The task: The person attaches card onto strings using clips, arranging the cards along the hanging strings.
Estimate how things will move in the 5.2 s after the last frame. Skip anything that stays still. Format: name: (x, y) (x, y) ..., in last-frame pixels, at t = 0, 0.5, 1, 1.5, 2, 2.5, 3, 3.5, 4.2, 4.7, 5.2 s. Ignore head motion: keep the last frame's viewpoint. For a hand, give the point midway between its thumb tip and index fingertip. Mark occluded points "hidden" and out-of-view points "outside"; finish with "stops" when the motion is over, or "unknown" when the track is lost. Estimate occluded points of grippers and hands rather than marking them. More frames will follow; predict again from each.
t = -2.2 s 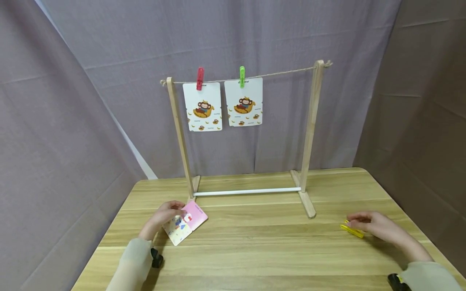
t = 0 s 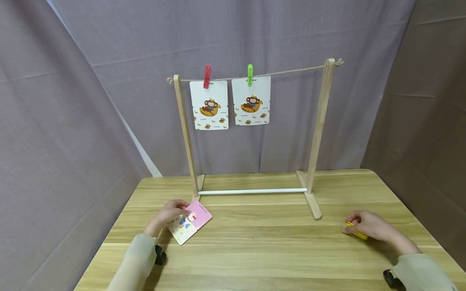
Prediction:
pink and yellow cartoon card: (190, 222) (188, 222) (186, 216) (183, 211) (180, 202) (176, 187) (171, 176) (169, 165) (164, 153) (160, 145) (163, 141)
yellow clip: (357, 231) (358, 227) (356, 221) (357, 218) (357, 215) (357, 213) (357, 208) (361, 206) (362, 202) (361, 200) (361, 197)
left hand: (198, 209) (196, 209) (192, 204) (189, 199) (185, 189) (179, 176) (174, 167) (170, 157) (164, 144) (160, 137) (162, 133)
right hand: (350, 224) (352, 219) (355, 213) (356, 209) (357, 207) (359, 205) (359, 200) (361, 197) (364, 194) (362, 192) (362, 190)

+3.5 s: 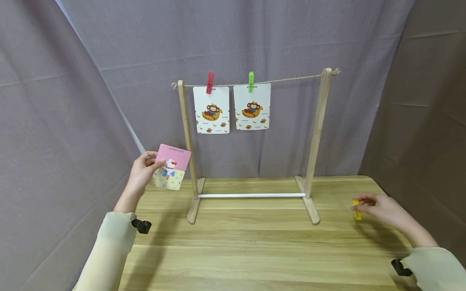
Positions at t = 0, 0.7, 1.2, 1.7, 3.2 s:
pink and yellow cartoon card: (170, 167) (166, 155) (163, 147) (166, 143) hidden
left hand: (172, 159) (167, 146) (163, 140) (166, 135) unknown

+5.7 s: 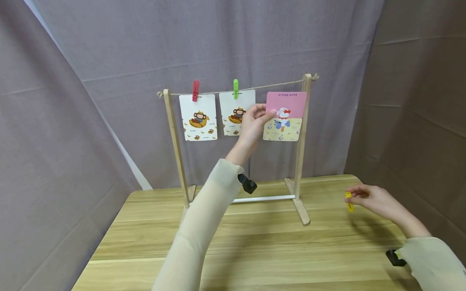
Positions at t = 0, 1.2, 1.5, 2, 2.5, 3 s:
yellow clip: (350, 202) (356, 193) (356, 180) (349, 159) (355, 121) hidden
right hand: (351, 195) (358, 186) (358, 172) (350, 152) (359, 114) unknown

